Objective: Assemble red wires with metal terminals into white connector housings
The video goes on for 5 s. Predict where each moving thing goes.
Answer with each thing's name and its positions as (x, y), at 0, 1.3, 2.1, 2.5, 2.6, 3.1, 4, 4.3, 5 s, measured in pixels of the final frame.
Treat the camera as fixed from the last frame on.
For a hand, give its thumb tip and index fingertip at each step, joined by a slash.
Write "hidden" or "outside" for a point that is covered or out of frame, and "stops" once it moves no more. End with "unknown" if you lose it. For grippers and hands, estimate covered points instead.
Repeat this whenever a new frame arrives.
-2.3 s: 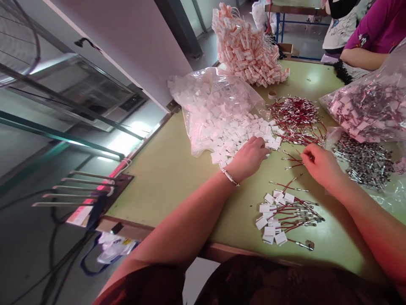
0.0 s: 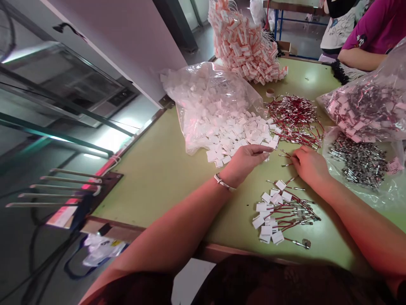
white connector housing: (266, 154) (274, 159) (278, 177) (272, 191) (272, 191) (272, 191) (272, 191) (272, 191) hidden
red wire with metal terminals: (288, 154) (287, 163) (286, 178) hidden hidden hidden hidden hidden hidden
white connector housing: hidden hidden (254, 149) (254, 150) (256, 152) (275, 162) (278, 166) (280, 168) (268, 166)
red wire with metal terminals: hidden hidden (292, 162) (292, 164) (291, 164) (295, 163) (286, 167) (288, 169) (279, 174)
left hand: (269, 155)/(272, 150) (273, 160)/(276, 156) (276, 172)/(274, 168) (255, 152)/(256, 151) (256, 153)/(257, 152) (276, 166)/(275, 162) (280, 171)/(279, 165) (278, 173)/(279, 163) (270, 167)/(270, 170)
right hand: (294, 156)/(294, 160) (291, 165)/(289, 169) (285, 182)/(287, 188) (298, 162)/(296, 164) (298, 161)/(297, 165) (295, 165)/(292, 166) (293, 166)/(292, 173) (292, 168)/(289, 172) (283, 193)/(285, 199)

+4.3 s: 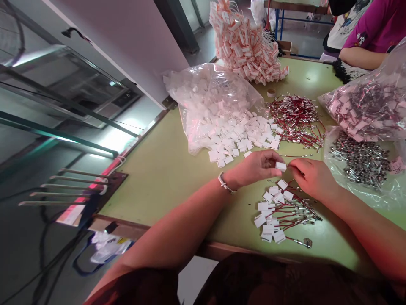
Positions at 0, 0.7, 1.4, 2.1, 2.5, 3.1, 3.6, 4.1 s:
white connector housing: (281, 167) (270, 165) hidden hidden hidden hidden hidden hidden
red wire with metal terminals: (289, 168) (281, 173) (286, 166) (294, 166) (290, 168) (292, 174) (292, 172) (288, 191)
white connector housing: hidden hidden (248, 154) (256, 155) (278, 164) (279, 171) (283, 172) (272, 181)
left hand: (280, 172)/(280, 162) (271, 166)/(272, 169) (280, 167)/(279, 170) (255, 158)/(258, 155) (278, 167)/(280, 163) (280, 172)/(285, 171) (286, 176)/(287, 174) (271, 153)/(276, 148)
right hand: (294, 167)/(290, 171) (284, 192)/(286, 198) (292, 172)/(288, 170) (295, 168)/(296, 175) (293, 171)/(293, 178) (294, 175)/(296, 184) (292, 173)/(296, 182) (291, 169)/(290, 174)

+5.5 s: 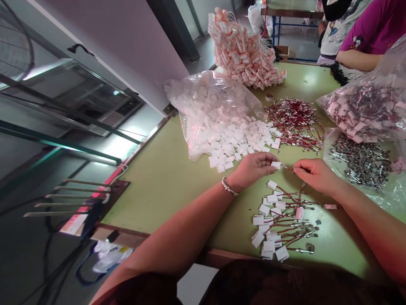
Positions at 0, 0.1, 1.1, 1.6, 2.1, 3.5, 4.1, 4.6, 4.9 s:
white connector housing: (276, 164) (277, 167) (280, 172) (280, 172) (285, 174) (285, 193) stops
left hand: (277, 170)/(277, 163) (279, 173)/(279, 166) (280, 174)/(281, 170) (283, 177)/(281, 172) (286, 173)/(283, 165) (302, 143)/(301, 145) (300, 151)/(298, 156) (301, 154)/(301, 161) (302, 158)/(299, 165)
right hand: (294, 171)/(297, 179) (295, 173)/(298, 180) (293, 175)/(296, 184) (294, 175)/(297, 184) (295, 175)/(297, 182) (299, 151)/(295, 151) (338, 158)/(337, 159) (310, 155)/(306, 157) (309, 159)/(306, 163)

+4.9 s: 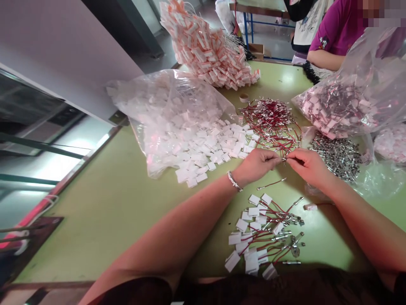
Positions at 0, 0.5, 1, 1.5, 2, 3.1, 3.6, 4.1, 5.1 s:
red wire with metal terminals: (271, 184) (271, 184) (284, 173) (275, 171) (273, 170) (269, 188) stops
red wire with metal terminals: hidden hidden (289, 162) (289, 162) (289, 162) (282, 157) (283, 160) (277, 176) (273, 179)
small metal terminal piece: hidden hidden hidden hidden (304, 146) (291, 158) (288, 160) (283, 178) (282, 184)
left hand: (280, 160)/(279, 168) (285, 165)/(281, 162) (280, 172)/(278, 175) (277, 158)/(277, 160) (276, 149)/(275, 158) (281, 157)/(281, 162) (283, 160)/(279, 170) (278, 176)/(271, 181) (273, 145)/(271, 157)
right hand: (288, 161)/(285, 164) (284, 168)/(282, 171) (321, 150)/(318, 154) (314, 149)/(311, 148) (308, 148)/(303, 148) (291, 160)/(286, 162) (290, 161)/(284, 165) (288, 165)/(285, 169) (311, 151)/(310, 151)

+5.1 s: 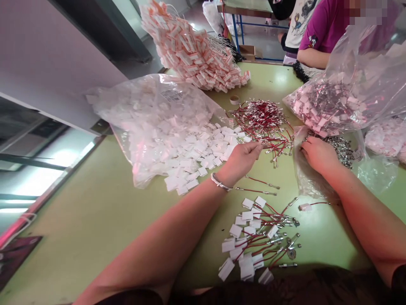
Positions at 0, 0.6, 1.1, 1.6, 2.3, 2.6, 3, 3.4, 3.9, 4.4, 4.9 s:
red wire with metal terminals: (261, 146) (271, 158) (272, 164) (265, 181) (263, 179) (261, 178) (261, 178) (261, 178) (261, 178) (261, 178) hidden
small metal terminal piece: hidden (277, 156) (278, 164) (274, 182) (274, 180) (274, 178) (274, 178) (274, 178) (274, 178) (274, 178) hidden
red wire with metal terminals: hidden hidden hidden (273, 155) (269, 159) (265, 153) (267, 154) (272, 158) (273, 158) (272, 161) (273, 180)
small metal terminal piece: hidden hidden hidden hidden hidden hidden hidden (281, 156) (280, 157) (278, 160) (276, 180)
left hand: (264, 147)/(263, 159) (273, 160)/(271, 170) (271, 166)/(270, 171) (270, 175)/(264, 179) (276, 155)/(275, 162) (263, 147)/(267, 154) (269, 154)/(271, 161) (274, 158)/(271, 169) (274, 160)/(273, 171) (274, 162)/(274, 171) (277, 165)/(283, 167)
right hand: (304, 150)/(303, 150) (280, 161)/(275, 163) (282, 167)/(278, 172) (282, 158)/(274, 156) (268, 179)/(264, 179) (304, 147)/(305, 147) (305, 151)/(304, 153) (282, 160)/(282, 162) (282, 162)/(281, 164) (283, 163)/(282, 167) (280, 178)/(280, 182)

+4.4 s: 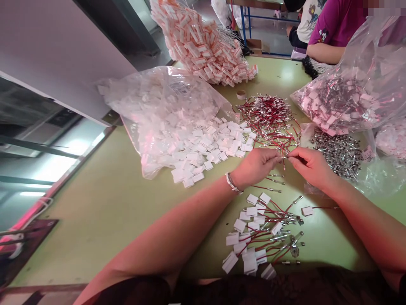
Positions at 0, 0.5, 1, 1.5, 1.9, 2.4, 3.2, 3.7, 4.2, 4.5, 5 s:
red wire with metal terminals: (280, 158) (279, 177) (266, 177) (266, 177) (266, 177) hidden hidden hidden hidden hidden hidden
small metal terminal piece: (285, 157) (282, 177) (278, 175) (278, 175) (278, 175) (278, 175) hidden hidden hidden hidden hidden
red wire with metal terminals: hidden hidden (271, 137) (276, 144) (279, 147) (281, 152) (280, 163) (266, 173) stops
small metal terminal piece: hidden hidden hidden hidden (302, 144) (287, 151) (284, 162) (279, 174) stops
red wire with metal terminals: hidden hidden hidden hidden hidden hidden hidden hidden hidden (267, 139) (281, 152)
left hand: (280, 159)/(281, 168) (283, 162)/(289, 165) (271, 135)/(271, 138) (274, 145)/(278, 150) (278, 148)/(280, 157) (281, 153)/(281, 161) (277, 164)/(275, 168) (278, 151)/(272, 163) (275, 152)/(274, 158) (265, 138)/(268, 144) (281, 154)/(282, 162)
right hand: (290, 161)/(288, 164) (286, 175)/(285, 180) (313, 149)/(313, 148) (314, 144)/(315, 144) (304, 144)/(302, 146) (291, 155)/(284, 154) (285, 163)/(288, 170) (290, 150)/(291, 155) (310, 141)/(309, 146) (311, 146)/(312, 147) (289, 154)/(285, 156)

